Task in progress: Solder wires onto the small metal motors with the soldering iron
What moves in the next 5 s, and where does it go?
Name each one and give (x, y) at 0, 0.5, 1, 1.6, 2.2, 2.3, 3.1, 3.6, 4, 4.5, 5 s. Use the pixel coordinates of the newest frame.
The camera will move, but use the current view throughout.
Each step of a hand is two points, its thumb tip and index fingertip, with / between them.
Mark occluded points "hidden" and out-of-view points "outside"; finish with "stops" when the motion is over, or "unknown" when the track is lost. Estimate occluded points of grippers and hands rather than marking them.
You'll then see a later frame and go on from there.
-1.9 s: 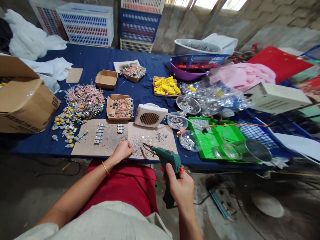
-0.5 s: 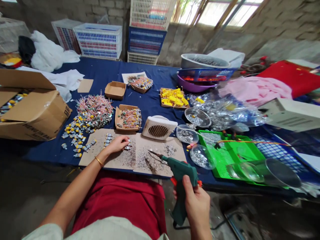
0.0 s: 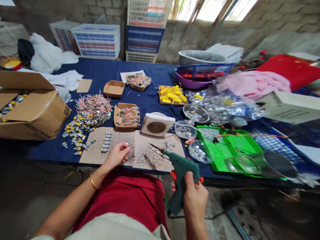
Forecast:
green soldering gun: (183, 168) (164, 154) (162, 154) (185, 165) (148, 157) (146, 156) (141, 153) (143, 151) (149, 154) (157, 160) (149, 168)
thin wire lead with small board: (128, 153) (148, 160) (146, 158) (134, 155) (116, 163) (116, 163) (116, 163) (116, 163) (116, 164) (115, 163) (117, 165)
left hand: (130, 147)/(129, 148) (147, 161)/(146, 161) (144, 159)/(145, 160) (136, 156)/(135, 158) (119, 150)/(120, 152) (119, 151)/(120, 153) (118, 151)/(120, 152) (119, 151)/(120, 153) (119, 151)/(120, 152) (116, 156)/(118, 153) (120, 152)/(122, 153)
right hand: (185, 168)/(175, 173) (174, 154)/(160, 151) (172, 154)/(160, 152) (186, 168)/(175, 167) (146, 162)/(151, 175) (144, 161)/(151, 174) (138, 157)/(147, 169) (140, 157)/(148, 168) (147, 159)/(154, 171) (157, 165)/(159, 177) (148, 174)/(150, 187)

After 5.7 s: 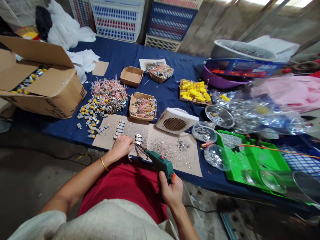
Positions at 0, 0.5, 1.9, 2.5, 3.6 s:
green soldering gun: (162, 165) (161, 164) (165, 167) (179, 167) (191, 172)
left hand: (131, 144)/(131, 146) (131, 144)/(131, 146) (132, 144)/(131, 147) (132, 142)/(131, 143) (154, 108)/(149, 112)
right hand: (160, 171)/(158, 174) (160, 171)/(157, 175) (163, 174)/(161, 170) (178, 172)/(175, 183) (192, 179)/(184, 186)

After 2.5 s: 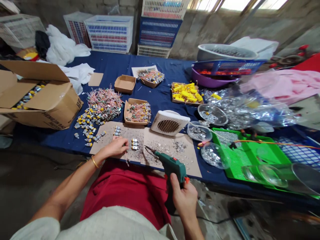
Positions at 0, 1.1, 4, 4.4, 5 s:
green soldering gun: (173, 167) (185, 172) (186, 155) (187, 160) (190, 168)
thin wire lead with small board: hidden hidden (93, 104) (120, 121) (135, 148)
left hand: (128, 147)/(127, 148) (146, 112)/(142, 117) (95, 105)/(94, 104) (120, 127)/(119, 126) (136, 151)/(135, 153)
right hand: (171, 173)/(171, 184) (185, 178)/(180, 187) (184, 160)/(182, 171) unknown

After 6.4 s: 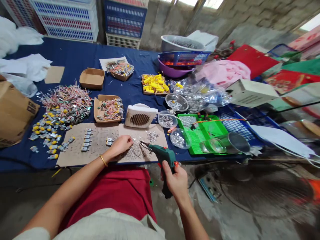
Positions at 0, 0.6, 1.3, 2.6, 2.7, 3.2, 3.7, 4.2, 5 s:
green soldering gun: (165, 156) (176, 165) (175, 166) (173, 167) (172, 167) (171, 166) (176, 167) stops
thin wire lead with small board: (134, 140) (144, 154) stops
left hand: (131, 142)/(131, 144) (142, 149)/(141, 153) stops
right hand: (163, 161)/(164, 172) (173, 170)/(173, 182) (173, 171)/(173, 182) (171, 173)/(170, 177) (170, 173)/(169, 178) (168, 171)/(167, 175) (173, 173)/(172, 176) stops

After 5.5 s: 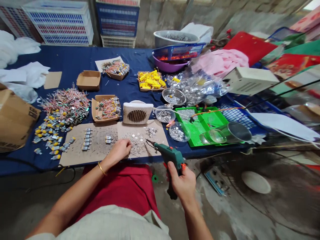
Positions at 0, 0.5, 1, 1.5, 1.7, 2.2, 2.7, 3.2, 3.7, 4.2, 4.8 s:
green soldering gun: (171, 156) (169, 154) (167, 151) (161, 149) (156, 147) (150, 145) (149, 145) (147, 144) (152, 145) (156, 147) (156, 148)
thin wire lead with small board: (132, 145) (132, 142) (132, 139) (132, 136) stops
left hand: (129, 145)/(129, 146) (121, 143)/(122, 140) (125, 143)/(125, 146) (129, 138)/(130, 140) (128, 136)/(130, 137) stops
right hand: (169, 162)/(169, 171) (167, 158)/(166, 171) (165, 156)/(164, 168) (160, 155)/(159, 163) (154, 152)/(154, 159) (148, 151)/(149, 154) (147, 150)/(148, 151) (144, 148)/(146, 150) (148, 151)/(150, 155) (153, 152)/(154, 156) (153, 153)/(154, 157)

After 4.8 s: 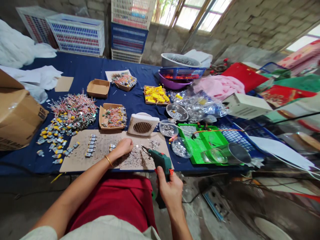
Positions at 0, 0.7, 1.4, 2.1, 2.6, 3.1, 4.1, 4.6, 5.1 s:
green soldering gun: (162, 162) (163, 162) (165, 167) (148, 157) (134, 152) (131, 149) (124, 148) (135, 147) (140, 158)
thin wire lead with small board: (137, 147) (113, 146) (114, 148) (114, 150) (112, 145) (112, 145) (112, 144) (112, 145) (108, 154)
left hand: (131, 145)/(132, 147) (114, 149)/(118, 143) (127, 161)/(128, 161) (115, 150)/(115, 153) (109, 146)/(110, 148) (109, 145)/(110, 148) (109, 144)/(110, 147) (109, 145)/(110, 147) (104, 153)/(106, 152)
right hand: (158, 167)/(158, 171) (160, 167)/(159, 173) (164, 172)/(161, 178) (147, 162)/(149, 171) (132, 158)/(137, 169) (129, 154)/(134, 164) (121, 153)/(128, 159) (132, 153)/(136, 161) (136, 162)/(140, 173)

